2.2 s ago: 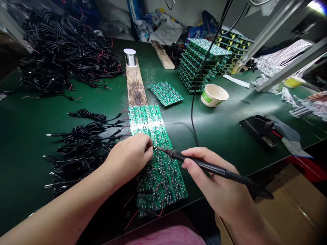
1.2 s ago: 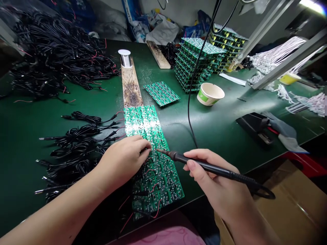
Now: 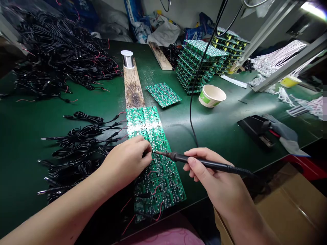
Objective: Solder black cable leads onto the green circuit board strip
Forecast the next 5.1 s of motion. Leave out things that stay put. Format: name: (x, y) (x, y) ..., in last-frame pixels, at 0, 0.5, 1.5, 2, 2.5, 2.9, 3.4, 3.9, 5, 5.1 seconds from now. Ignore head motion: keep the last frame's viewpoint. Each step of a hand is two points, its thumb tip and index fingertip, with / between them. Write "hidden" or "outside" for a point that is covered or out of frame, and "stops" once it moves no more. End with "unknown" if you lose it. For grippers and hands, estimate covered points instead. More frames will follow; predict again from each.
black soldering iron: (204, 163) (209, 168) hidden hidden (193, 151) (199, 159) (201, 165) (198, 165) stops
bundled black cable with red lead: hidden hidden (44, 82) (62, 119) (11, 123) (40, 146) (55, 144) outside outside outside
bundled black cable with red lead: hidden hidden hidden (80, 102) (40, 109) (49, 119) (49, 119) (49, 119) (43, 124) (43, 123)
small black cable bundle: hidden hidden hidden (99, 93) (97, 100) stops
left hand: (149, 151)/(147, 157) (148, 152)/(147, 157) (47, 72)/(27, 67) (66, 103)/(72, 110) outside outside/(29, 193) (26, 154)/(41, 141) outside unknown

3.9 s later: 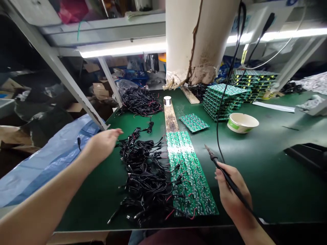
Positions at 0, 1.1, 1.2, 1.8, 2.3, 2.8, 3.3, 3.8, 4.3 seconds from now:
bundled black cable with red lead: (84, 144) (106, 139) (104, 139) (128, 135) (140, 168) (143, 169) (119, 146) (92, 138) (113, 132)
left hand: (120, 133)/(121, 135) (94, 100)/(103, 108) (99, 102)/(108, 110) (115, 104)/(123, 108) (156, 149)/(155, 150) (161, 154)/(158, 157) (127, 119)/(122, 129) (127, 146)/(132, 143) (129, 111)/(125, 112)

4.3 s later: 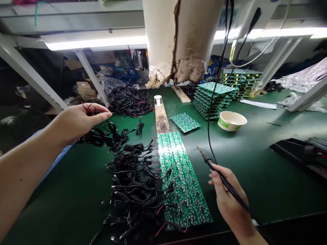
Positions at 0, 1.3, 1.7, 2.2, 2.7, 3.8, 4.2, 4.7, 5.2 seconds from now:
black soldering iron: (224, 180) (185, 171) (194, 165) (190, 169) (184, 168) (209, 164) (208, 161) (207, 164) (188, 151)
bundled black cable with red lead: (95, 137) (152, 190) (152, 196) (152, 209) (151, 205) (153, 190) (153, 190) (153, 192) (156, 187)
left hand: (111, 113)/(108, 115) (165, 166)/(167, 170) (171, 170)/(168, 175) (168, 173)/(169, 176) (167, 169)/(167, 174) (171, 157)/(169, 162) (172, 157)/(169, 162) (172, 158)/(169, 162) (172, 156)/(170, 159)
right hand: (215, 172)/(213, 166) (175, 169)/(170, 161) (182, 164)/(178, 154) (177, 168)/(173, 159) (177, 170)/(171, 159) (201, 160)/(197, 161) (199, 158)/(195, 160) (197, 160)/(193, 160) (180, 152)/(176, 143)

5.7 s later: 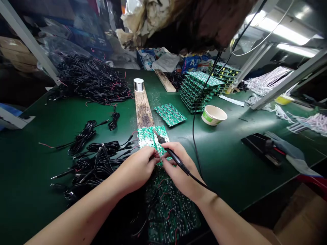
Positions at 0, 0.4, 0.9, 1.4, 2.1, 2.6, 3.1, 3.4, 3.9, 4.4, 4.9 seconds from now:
black soldering iron: (173, 155) (203, 164) (201, 169) (210, 167) (170, 120) (167, 116) (167, 116) (184, 129) (193, 148) (194, 150) (181, 125)
bundled black cable with red lead: (133, 201) (134, 204) (133, 204) (133, 207) (133, 179) (131, 180) (130, 180) (131, 182) stops
left hand: (159, 157)/(156, 163) (157, 160)/(155, 164) (157, 161)/(154, 165) (157, 161)/(155, 165) (156, 147)/(154, 152) (151, 149)/(154, 154) (154, 145)/(152, 151) (154, 148)/(152, 152) stops
right hand: (165, 160)/(159, 147) (193, 161)/(188, 156) (196, 166)/(190, 167) (202, 163)/(196, 162) (163, 118)/(160, 118) (159, 115)/(156, 116) (159, 115)/(157, 115) (177, 127)/(173, 128) (186, 146)/(181, 149) (183, 149)/(179, 152) (174, 125)/(171, 125)

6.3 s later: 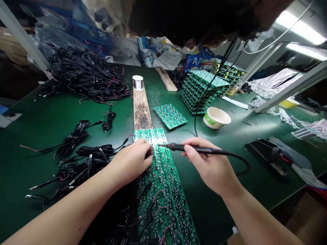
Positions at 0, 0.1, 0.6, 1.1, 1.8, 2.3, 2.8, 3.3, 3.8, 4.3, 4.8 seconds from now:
black soldering iron: (192, 149) (195, 161) (197, 166) (201, 163) (210, 155) (210, 154) (188, 146) (172, 136) (193, 144) (190, 148) (189, 147)
left hand: (151, 155)/(149, 159) (152, 156)/(150, 159) (151, 158)/(149, 160) (152, 158)/(150, 160) (145, 137)/(142, 141) (147, 144)/(151, 140) (153, 141)/(149, 145) (157, 143)/(156, 147) (149, 144)/(146, 148) stops
right hand: (185, 147)/(182, 148) (189, 159)/(185, 161) (189, 162)/(183, 163) (193, 160)/(187, 161) (202, 154)/(195, 153) (204, 151)/(197, 150) (175, 145)/(173, 137) (161, 142)/(160, 129) (187, 142)/(182, 141) (183, 145)/(179, 147) (182, 144)/(178, 147)

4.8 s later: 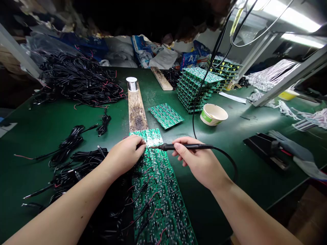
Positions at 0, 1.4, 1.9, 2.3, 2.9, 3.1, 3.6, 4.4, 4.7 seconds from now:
black soldering iron: (183, 147) (182, 151) (180, 130) (161, 119) (162, 119) (180, 131) (185, 149) (187, 150) (193, 149)
right hand: (175, 144)/(172, 147) (172, 149)/(169, 151) (172, 129)/(170, 130) (153, 119)/(151, 119) (155, 118)/(153, 120) (172, 129)/(170, 132) (179, 147)/(174, 149) (181, 149)/(176, 149) (186, 147)/(181, 147)

